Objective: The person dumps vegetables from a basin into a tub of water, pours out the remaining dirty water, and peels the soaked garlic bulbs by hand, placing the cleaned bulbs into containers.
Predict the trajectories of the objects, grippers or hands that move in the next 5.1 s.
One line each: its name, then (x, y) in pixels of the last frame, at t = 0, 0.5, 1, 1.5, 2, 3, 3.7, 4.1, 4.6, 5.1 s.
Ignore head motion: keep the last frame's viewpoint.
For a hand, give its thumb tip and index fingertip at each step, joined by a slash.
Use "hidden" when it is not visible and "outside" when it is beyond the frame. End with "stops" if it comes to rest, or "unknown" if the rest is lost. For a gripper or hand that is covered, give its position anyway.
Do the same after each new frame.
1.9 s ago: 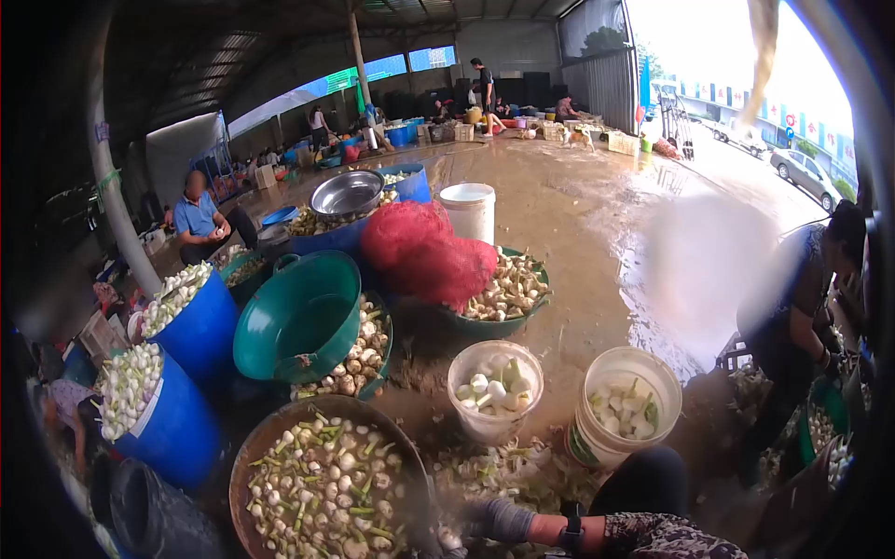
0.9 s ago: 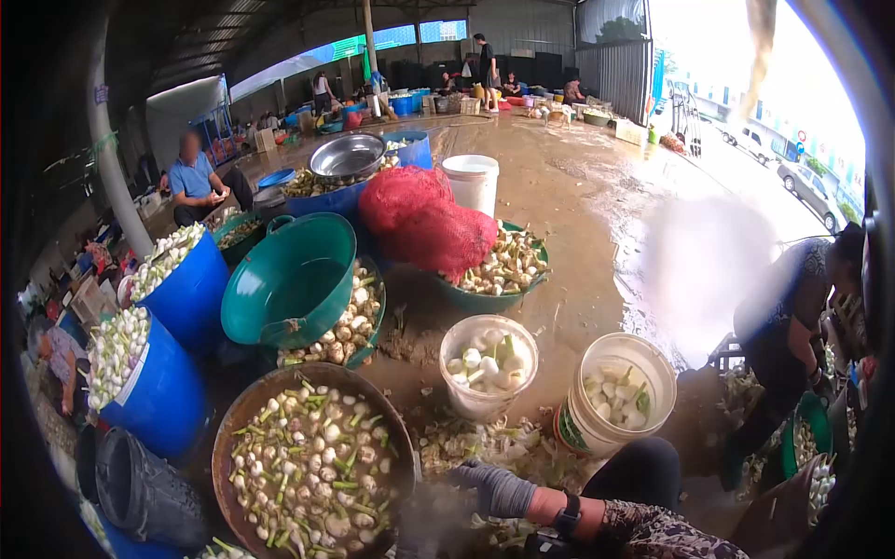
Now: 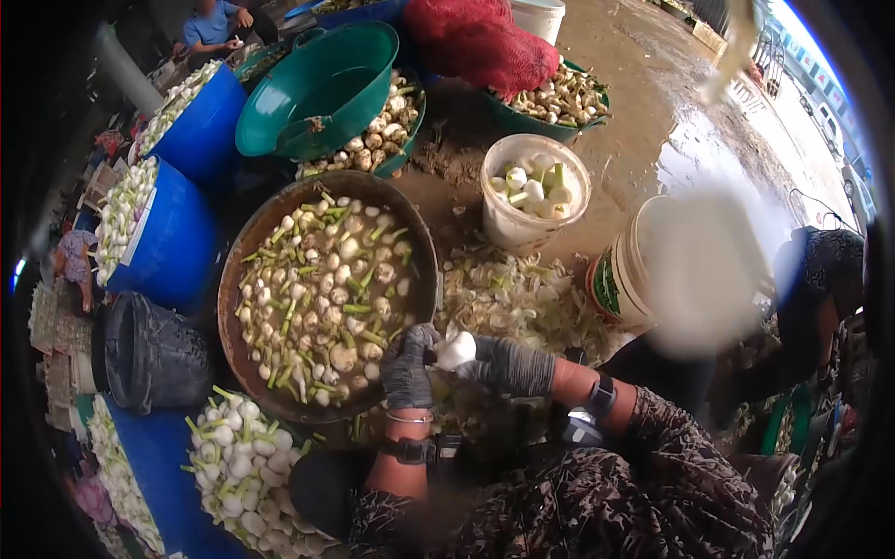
garlic bulb with green stem: (457, 351) (530, 258) hidden hidden hidden hidden hidden hidden hidden hidden
garlic bulb with green stem: hidden hidden hidden hidden (439, 325) (453, 336) (448, 344) (461, 359) (472, 355) (420, 330)
left hand: (415, 327)/(428, 329) (427, 340)/(437, 346) (422, 333)/(434, 341) (387, 334)/(401, 337) (442, 334)/(434, 316) (451, 340)/(441, 315) (433, 345)/(442, 314) (477, 370)/(465, 326) (482, 367)/(470, 319) (402, 323)/(425, 307)
right hand: (461, 370)/(448, 356) (527, 264)/(517, 270) (464, 184)/(460, 196) (398, 300)/(394, 293) (443, 311)/(444, 304) (511, 294)/(517, 293) (494, 315)/(492, 299) (481, 353)/(487, 337) (492, 324)/(495, 320) (495, 394)/(493, 381)

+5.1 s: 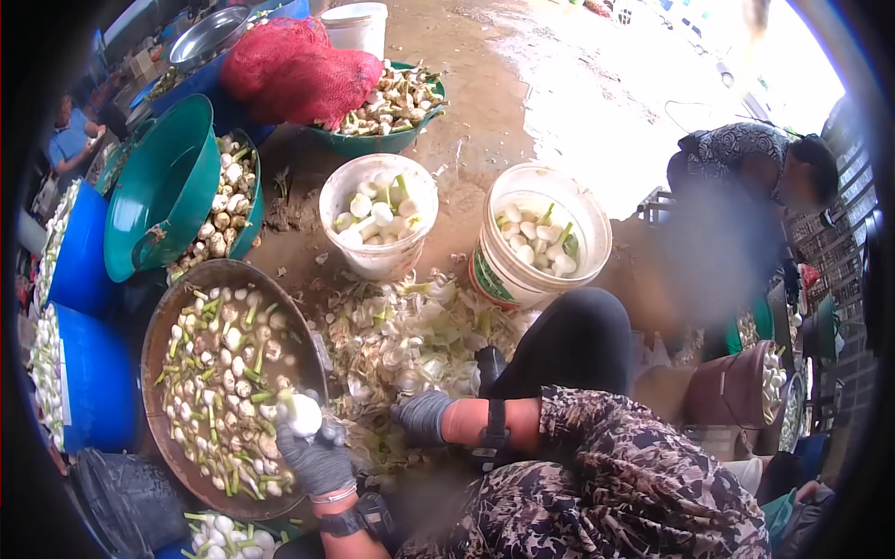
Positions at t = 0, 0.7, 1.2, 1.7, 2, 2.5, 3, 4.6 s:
garlic bulb with green stem: hidden hidden hidden (276, 395) (317, 399) (333, 392) (323, 414) (352, 415)
left hand: (280, 415)/(297, 389) (298, 418)/(315, 430) (283, 418)/(290, 413) (263, 423)/(287, 400) (316, 409)/(312, 391) (341, 404)/(322, 388) (300, 425)/(324, 389) (354, 432)/(322, 397)
right hand: (412, 434)/(406, 421) (522, 175)/(526, 172) (272, 398)/(265, 372) (298, 375)/(296, 371) (333, 375)/(324, 359) (355, 382)/(358, 373) (346, 380)/(335, 362) (362, 385)/(370, 388)

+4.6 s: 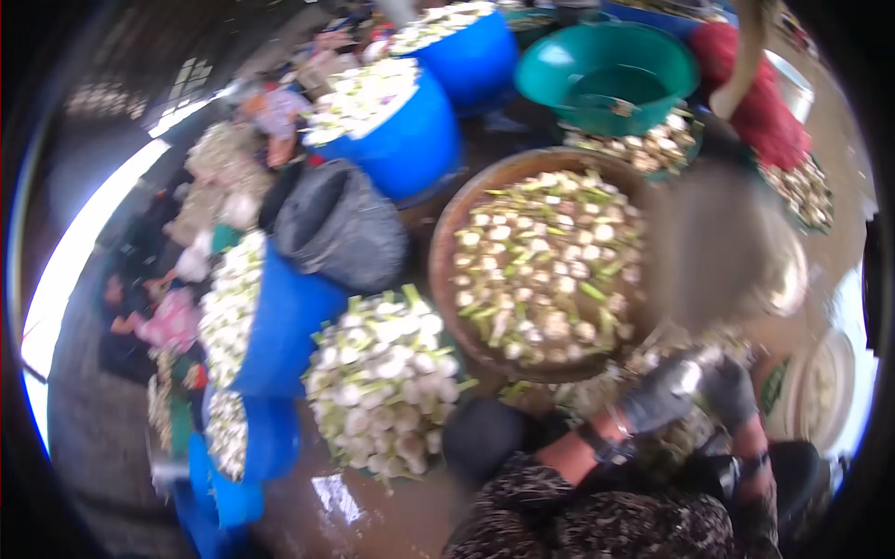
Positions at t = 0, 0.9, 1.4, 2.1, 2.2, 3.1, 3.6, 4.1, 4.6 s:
garlic bulb with green stem: (685, 377) (687, 352) hidden hidden hidden hidden hidden hidden hidden
garlic bulb with green stem: hidden hidden hidden (652, 294) (671, 330) (695, 361) (691, 359) (689, 378) (686, 400)
left hand: (686, 390)/(698, 347) (628, 320)/(632, 336) (637, 318)/(644, 337) (649, 319)/(635, 279) (674, 338)/(667, 306) (693, 372)/(692, 341) (695, 368)/(692, 343) (695, 381)/(692, 357) (687, 420)/(707, 364)
right hand: (704, 366)/(702, 373) (707, 370)/(703, 375) (644, 298)/(640, 289) (659, 272)/(641, 289) (684, 304)/(664, 333) (717, 371)/(725, 360) (706, 373)/(712, 369) (737, 358)/(742, 342) (701, 386)/(705, 381)

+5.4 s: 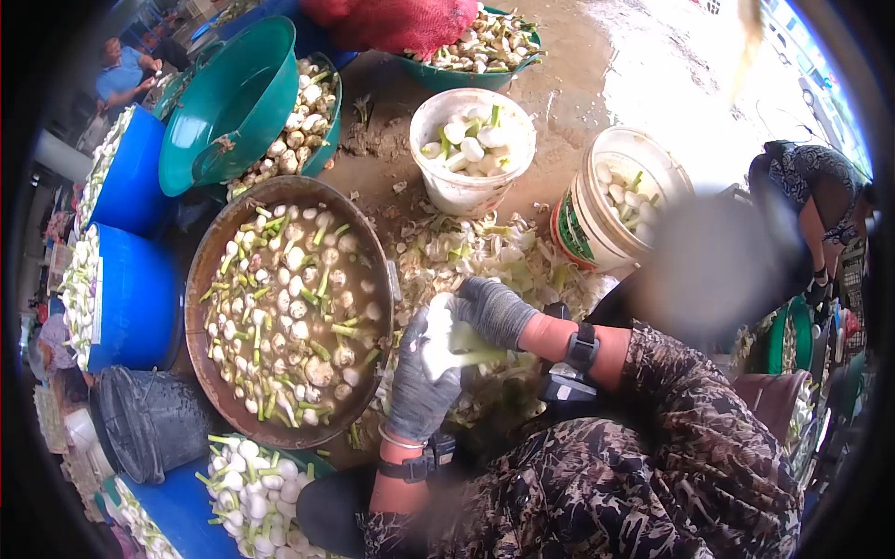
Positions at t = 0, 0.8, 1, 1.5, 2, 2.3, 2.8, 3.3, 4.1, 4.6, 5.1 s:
garlic bulb with green stem: (443, 333) (420, 312) (453, 145) hidden hidden hidden hidden hidden hidden hidden hidden
garlic bulb with green stem: hidden hidden hidden hidden (386, 318) (408, 324) (422, 330) (415, 340) (429, 341) (424, 354) (424, 323)
left hand: (457, 358)/(425, 313) (381, 335)/(396, 336) (372, 340)/(391, 341) (342, 345)/(354, 339) (382, 330)/(373, 308) (413, 328)/(394, 311) (416, 338)/(401, 314) (430, 343)/(423, 321) (444, 348)/(431, 325) (440, 353)/(432, 337) (448, 326)/(423, 306)
right hand: (449, 305)/(460, 302) (424, 295)/(431, 284) (450, 160)/(461, 138) (351, 317)/(355, 309) (372, 289)/(390, 299) (433, 313)/(434, 298) (454, 297)/(459, 286) (446, 334)/(442, 318) (438, 337)/(447, 323) (454, 333)/(457, 325) (428, 312)/(434, 294)

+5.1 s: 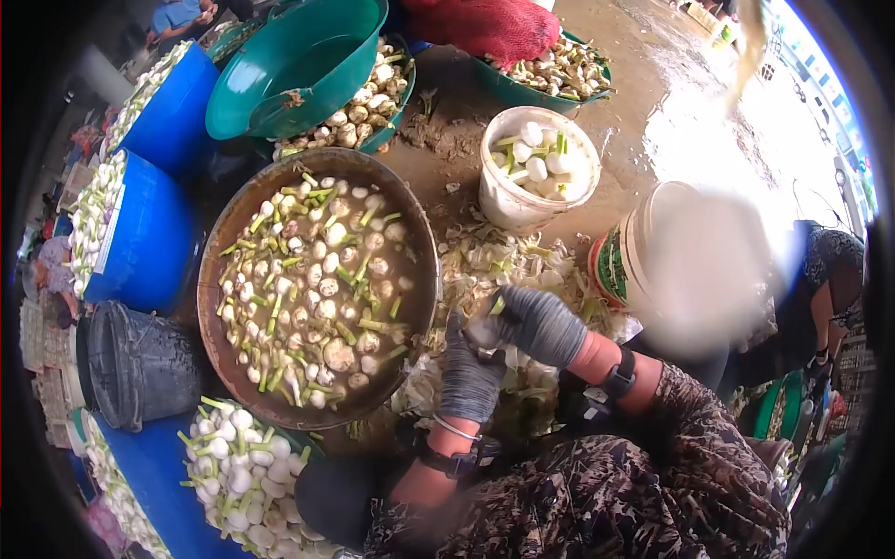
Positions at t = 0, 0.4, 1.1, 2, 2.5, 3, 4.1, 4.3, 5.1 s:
garlic bulb with green stem: hidden hidden (428, 319) (488, 344) (481, 354) (489, 363) (642, 226) hidden hidden
left hand: (496, 336)/(471, 312) (452, 337)/(442, 315) (414, 323)/(410, 299) (483, 344)/(476, 325) (491, 359)/(479, 323) (494, 367)/(488, 319) (500, 352)/(485, 327) (476, 345)/(464, 321) (390, 332)/(377, 313)
right hand: (491, 320)/(498, 303) (435, 236)/(434, 221) (430, 290)/(425, 293) (519, 308)/(522, 302) (507, 348)/(511, 337) (503, 353)/(503, 342) (629, 219)/(626, 214) (615, 211)/(626, 194) (417, 305)/(407, 293)

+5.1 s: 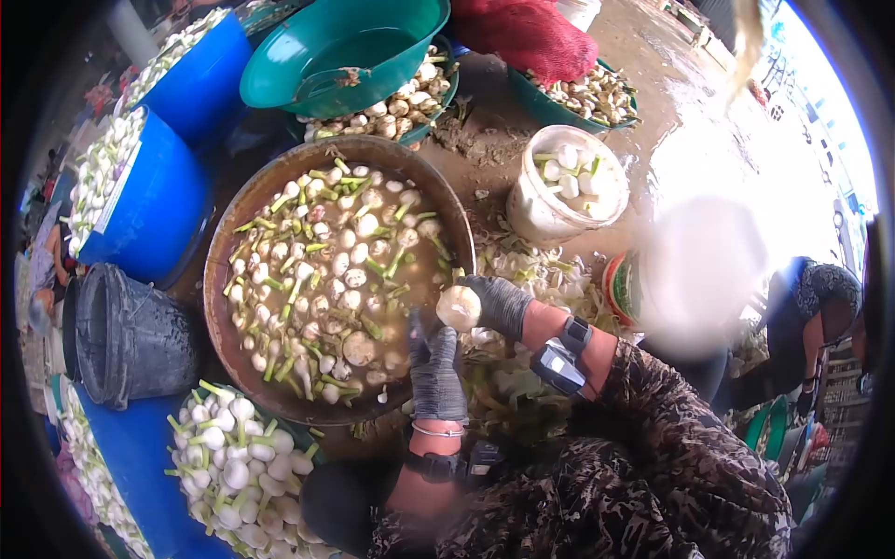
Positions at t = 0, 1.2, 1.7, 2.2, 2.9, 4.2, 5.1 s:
garlic bulb with green stem: (459, 307) (531, 332) (522, 333) (521, 340) (520, 349) (565, 389) (541, 359)
left hand: (441, 326)/(423, 306) (535, 340)/(519, 315) (525, 342)/(504, 307) (550, 343)/(531, 331) (539, 353)/(515, 323) (570, 399)/(572, 360) (551, 370)/(538, 339)
right hand: (458, 303)/(448, 290) (553, 334)/(560, 324) (595, 277)/(597, 268) (563, 345)/(560, 336) (566, 294)/(559, 306) (536, 381)/(528, 377) (553, 325)/(554, 322)

